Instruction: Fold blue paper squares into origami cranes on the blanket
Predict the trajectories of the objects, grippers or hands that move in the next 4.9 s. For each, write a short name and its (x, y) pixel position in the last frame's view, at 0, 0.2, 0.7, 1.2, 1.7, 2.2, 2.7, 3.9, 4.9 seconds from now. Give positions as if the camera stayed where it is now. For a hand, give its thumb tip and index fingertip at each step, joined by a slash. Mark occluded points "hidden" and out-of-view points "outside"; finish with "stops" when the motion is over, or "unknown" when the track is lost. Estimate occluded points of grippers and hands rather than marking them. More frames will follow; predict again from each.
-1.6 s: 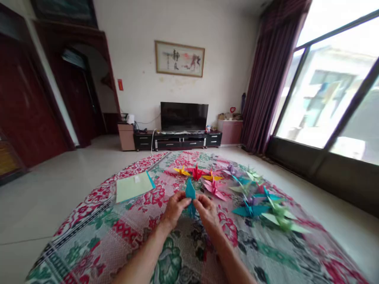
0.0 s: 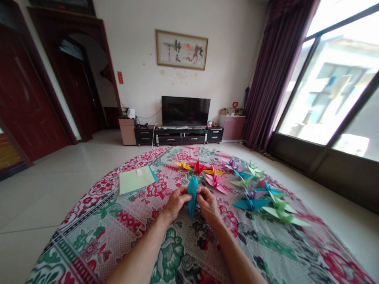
partly folded blue paper crane: (192, 195) (193, 195) (193, 195) (194, 196) (192, 197) (189, 202) (189, 203) (189, 196) (184, 199)
left hand: (192, 198)/(194, 193) (194, 196)/(196, 191) (194, 196)/(194, 191) (195, 196)/(195, 186) (192, 191)/(193, 192) (192, 191)/(193, 192) (191, 190)/(191, 193) (190, 190)/(191, 189) (186, 186)/(183, 192)
right hand: (197, 195)/(197, 193) (196, 195)/(196, 194) (195, 195)/(195, 195) (197, 191)/(195, 190) (195, 193)/(193, 193) (192, 197)/(190, 198) (189, 201)/(189, 198) (188, 202)/(189, 196) (186, 209)/(185, 204)

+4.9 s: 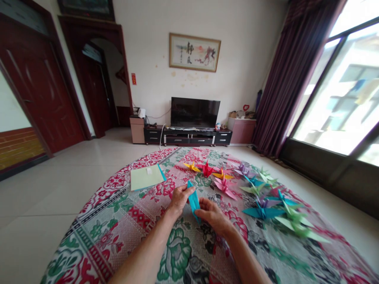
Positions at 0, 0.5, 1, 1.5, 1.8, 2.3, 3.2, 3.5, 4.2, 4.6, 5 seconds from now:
partly folded blue paper crane: (194, 200) (189, 197) (193, 198) (196, 195) (196, 195) (193, 200) (200, 200) (199, 202) (201, 199) stops
left hand: (195, 187)/(192, 193) (189, 183)/(185, 189) (194, 186)/(190, 192) (199, 192)/(196, 197) (199, 192)/(196, 197) (192, 183)/(192, 191) (198, 192)/(197, 184) (199, 195)/(199, 192) (200, 197)/(201, 195) (199, 198)/(204, 199) (198, 198)/(205, 200)
right hand: (195, 211)/(195, 205) (195, 205)/(196, 210) (196, 202)/(195, 211) (199, 198)/(195, 206) (198, 198)/(198, 206) (197, 201)/(200, 212) (200, 198)/(199, 200) (198, 201)/(198, 201) (201, 201)/(200, 195) (203, 198)/(201, 194) (205, 198)/(202, 194)

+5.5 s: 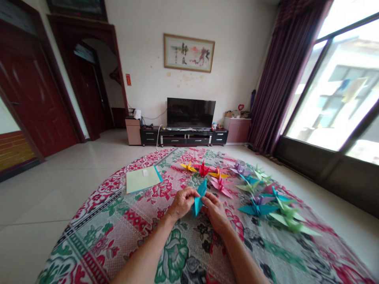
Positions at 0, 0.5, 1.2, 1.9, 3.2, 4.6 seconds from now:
right hand: (202, 197)/(199, 194) (201, 197)/(200, 193) (199, 199)/(197, 197) (199, 198)/(198, 199) stops

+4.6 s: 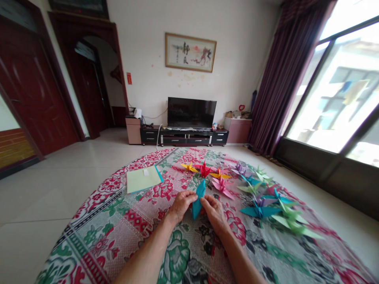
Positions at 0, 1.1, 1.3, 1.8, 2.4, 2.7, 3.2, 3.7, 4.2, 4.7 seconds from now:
partly folded blue paper crane: (199, 198) (199, 197) (199, 197) (199, 198) (203, 193) (206, 190) (206, 189) (206, 191) (203, 194) (200, 196)
left hand: (198, 196)/(198, 199) (198, 195)/(199, 197) (199, 196)/(199, 198) (199, 197)/(199, 198) (194, 188)/(194, 187) (199, 194)/(199, 190) (202, 198)/(202, 190) (200, 197)/(200, 190) (199, 193)/(199, 186) (198, 195)/(198, 189)
right hand: (201, 198)/(199, 202) (202, 197)/(201, 202) (201, 198)/(201, 204) (201, 197)/(200, 202) (206, 194)/(204, 195) (206, 194)/(204, 195) (207, 193)/(205, 193) (207, 194)/(205, 194) (205, 197)/(204, 198) (203, 197)/(207, 191)

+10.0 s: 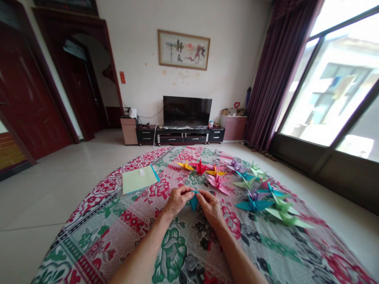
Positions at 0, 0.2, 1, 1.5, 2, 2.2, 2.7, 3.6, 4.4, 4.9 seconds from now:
partly folded blue paper crane: (194, 200) (194, 200) (194, 203) (195, 203) (194, 203) (194, 203) (192, 205) (194, 203) (198, 188) (196, 188)
left hand: (194, 193)/(195, 190) (194, 194)/(195, 190) (193, 193)/(194, 194) (195, 194)/(196, 195) (195, 194)/(197, 191) (195, 194)/(197, 192) (193, 194)/(193, 198) (194, 192)/(196, 193) (193, 194)/(198, 192) (194, 193)/(196, 188)

